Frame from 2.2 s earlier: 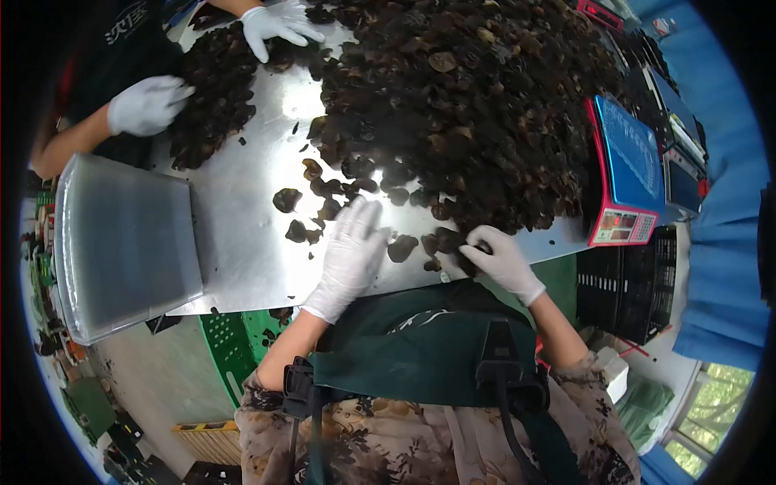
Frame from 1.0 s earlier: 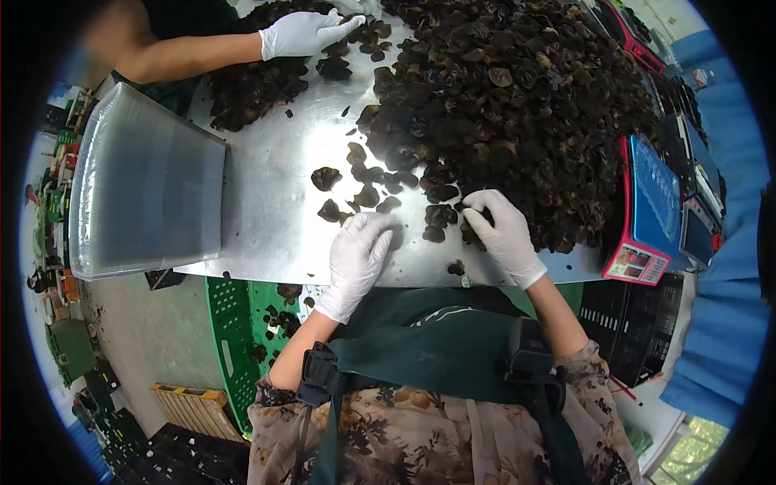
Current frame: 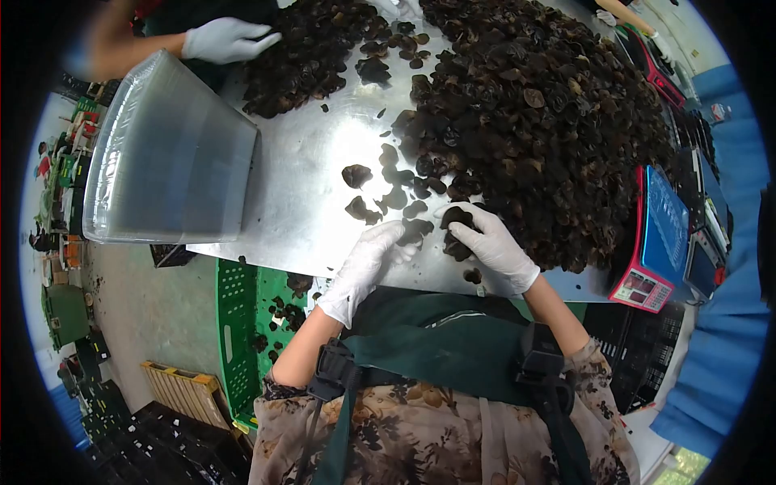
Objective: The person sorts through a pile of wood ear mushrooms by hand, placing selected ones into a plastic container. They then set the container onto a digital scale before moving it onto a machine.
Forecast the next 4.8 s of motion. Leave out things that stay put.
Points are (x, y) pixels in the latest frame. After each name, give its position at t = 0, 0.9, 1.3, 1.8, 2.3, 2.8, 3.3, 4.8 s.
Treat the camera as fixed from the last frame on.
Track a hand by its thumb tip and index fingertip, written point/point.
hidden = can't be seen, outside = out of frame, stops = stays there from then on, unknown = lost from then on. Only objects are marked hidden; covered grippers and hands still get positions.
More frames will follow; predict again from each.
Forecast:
handful of dark wood ear mushrooms: (458, 230) (521, 228) (560, 218) (635, 211) (629, 208) (652, 212) (689, 220) hidden
left hand: (400, 225)/(415, 224) (478, 222)/(476, 229) (491, 207)/(497, 204) (541, 194)/(548, 193) (542, 187)/(549, 181) (576, 212)/(580, 192) (518, 214)/(519, 207) (349, 173)/(342, 168)
right hand: (449, 231)/(436, 215) (497, 236)/(487, 220) (533, 223)/(517, 215) (587, 218)/(581, 192) (583, 206)/(576, 199) (584, 211)/(577, 199) (672, 208)/(673, 205) (414, 171)/(408, 171)

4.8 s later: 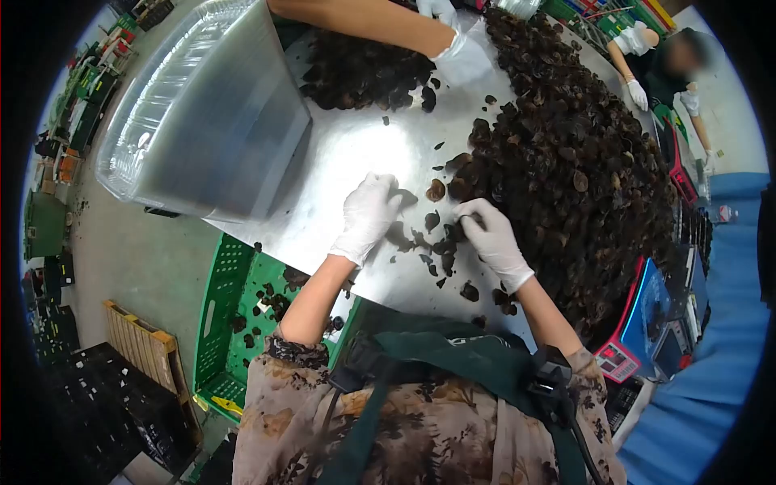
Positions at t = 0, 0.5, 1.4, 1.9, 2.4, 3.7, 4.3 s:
handful of dark wood ear mushrooms: (470, 222) (442, 198) (471, 228) (466, 226) (456, 242) (492, 231) (481, 230)
large rounded wood ear mushroom: (398, 195) (383, 184) hidden hidden hidden hidden hidden
left hand: (396, 196)/(390, 188) (371, 190)/(369, 186) (387, 234)/(383, 226) (393, 234)/(390, 229) (433, 237)/(439, 235) (453, 237)/(453, 218) (417, 236)/(419, 224)
right hand: (464, 218)/(459, 217) (423, 195)/(435, 191) (453, 229)/(463, 232) (443, 225)/(447, 231) (433, 245)/(439, 249) (481, 235)/(489, 216) (477, 235)/(480, 203)

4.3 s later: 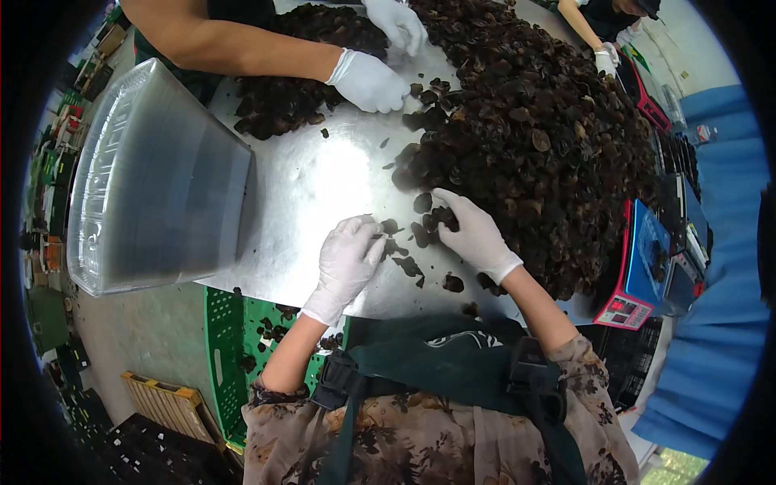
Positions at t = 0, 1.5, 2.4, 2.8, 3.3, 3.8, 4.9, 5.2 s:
handful of dark wood ear mushrooms: (446, 219) (431, 238) (450, 264) (452, 269) (654, 241) (652, 248) (656, 254) (656, 254)
left hand: (380, 243)/(379, 231) (402, 245)/(400, 234) (423, 251)/(421, 242) (417, 253)/(416, 245) (436, 255)/(436, 246) (454, 251)/(450, 233) (403, 254)/(401, 241) (384, 247)/(388, 239)
right hand: (442, 226)/(438, 192) (421, 243)/(427, 226) (447, 278)/(449, 248) (447, 279)/(446, 259) (651, 241)/(656, 235) (666, 238)/(680, 233) (458, 254)/(456, 241) (450, 256)/(445, 245)

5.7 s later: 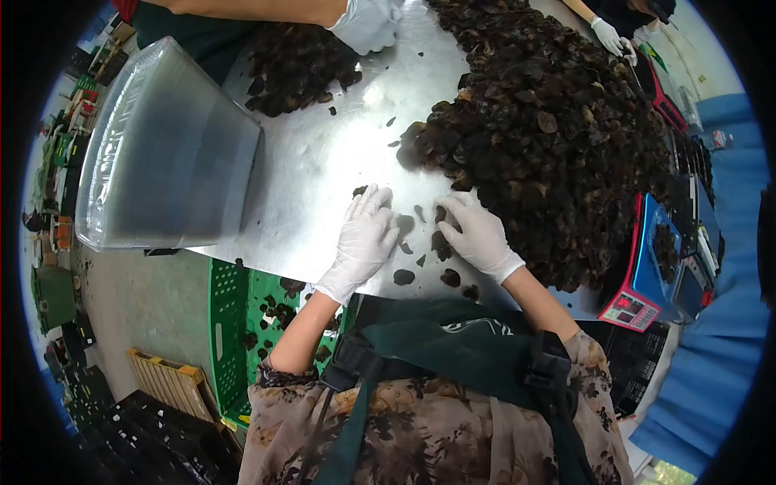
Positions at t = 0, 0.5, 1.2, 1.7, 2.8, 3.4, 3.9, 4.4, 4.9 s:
handful of dark wood ear mushrooms: (451, 218) (469, 205) (461, 276) (516, 247) (495, 234) (498, 226) (500, 237) (497, 245) (509, 236)
left hand: (392, 229)/(389, 223) (403, 214)/(406, 212) (417, 239)/(421, 224) (468, 250)/(480, 225) (445, 227)/(439, 210) (403, 246)/(401, 231) (458, 236)/(460, 217) (465, 235)/(460, 235) (456, 227)/(455, 234)
right hand: (443, 226)/(439, 203) (467, 202)/(455, 202) (460, 282)/(457, 267) (511, 246)/(516, 231) (479, 225)/(472, 224) (484, 226)/(485, 218) (492, 222)/(484, 224) (497, 222)/(482, 239) (512, 225)/(501, 222)

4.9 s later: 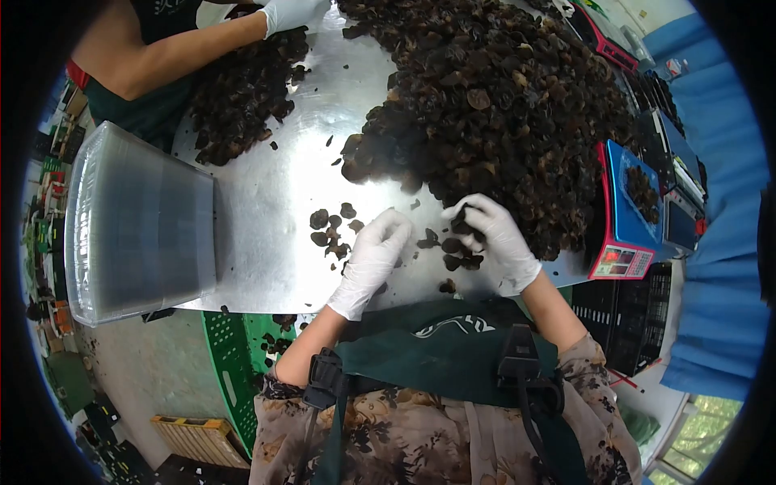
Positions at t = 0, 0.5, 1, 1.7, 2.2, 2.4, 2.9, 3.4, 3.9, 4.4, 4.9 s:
handful of dark wood ear mushrooms: (463, 223) (459, 244) (505, 219) (468, 232) (457, 247) (447, 252) (500, 223) (514, 225) (570, 219) (644, 186) (643, 194)
left hand: (409, 228)/(411, 234) (420, 238)/(422, 224) (396, 248)/(403, 229) (428, 233)/(428, 224) (420, 240)/(417, 240) (419, 250)/(414, 251) (411, 220)/(403, 207) (483, 220)/(480, 218) (552, 222)/(552, 214) (472, 237)/(469, 228) (444, 251)/(441, 247)
right hand: (463, 212)/(451, 212) (451, 249)/(459, 238) (494, 215)/(492, 212) (453, 233)/(441, 232) (438, 251)/(426, 241) (428, 261)/(422, 255) (489, 216)/(484, 214) (501, 221)/(497, 219) (560, 214)/(564, 212) (644, 185)/(651, 177) (533, 228)/(528, 214)

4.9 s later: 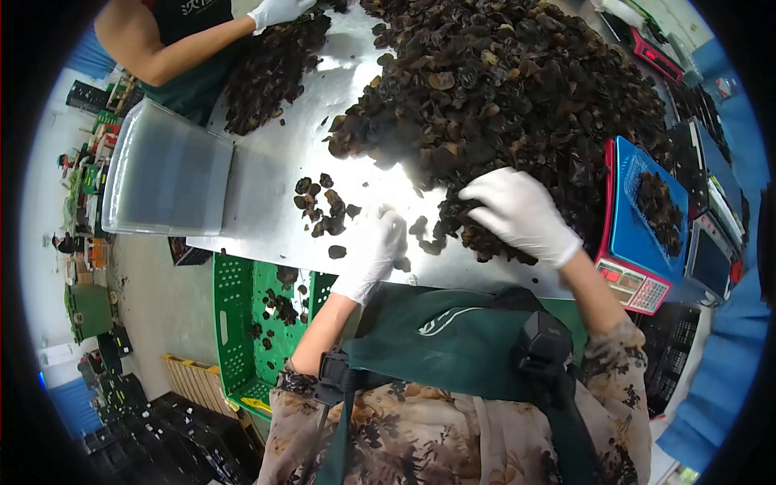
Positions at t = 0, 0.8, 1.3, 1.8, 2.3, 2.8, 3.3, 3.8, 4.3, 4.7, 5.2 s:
small oval wood ear mushroom: (337, 252) (337, 252) (337, 252) (337, 252) (337, 252) (338, 250) (355, 236) (362, 237) (379, 245) hidden hidden
left hand: (400, 228)/(399, 224) (344, 292)/(345, 276) (335, 330)/(338, 317) (333, 333)/(335, 322) (285, 323)/(286, 317) (338, 257)/(332, 242) (343, 233)/(358, 234) (349, 232)/(364, 236) (370, 235)/(386, 240) (381, 238)/(383, 219) (390, 224)/(389, 217)
right hand: (479, 212)/(472, 195) (493, 347)/(494, 350) (511, 345)/(510, 347) (332, 225)/(334, 218) (289, 205)/(294, 200) (382, 224)/(378, 228) (381, 229)/(368, 222) (384, 229)/(375, 219) (381, 241)/(382, 230) (458, 238)/(448, 232) (449, 224)/(449, 228)

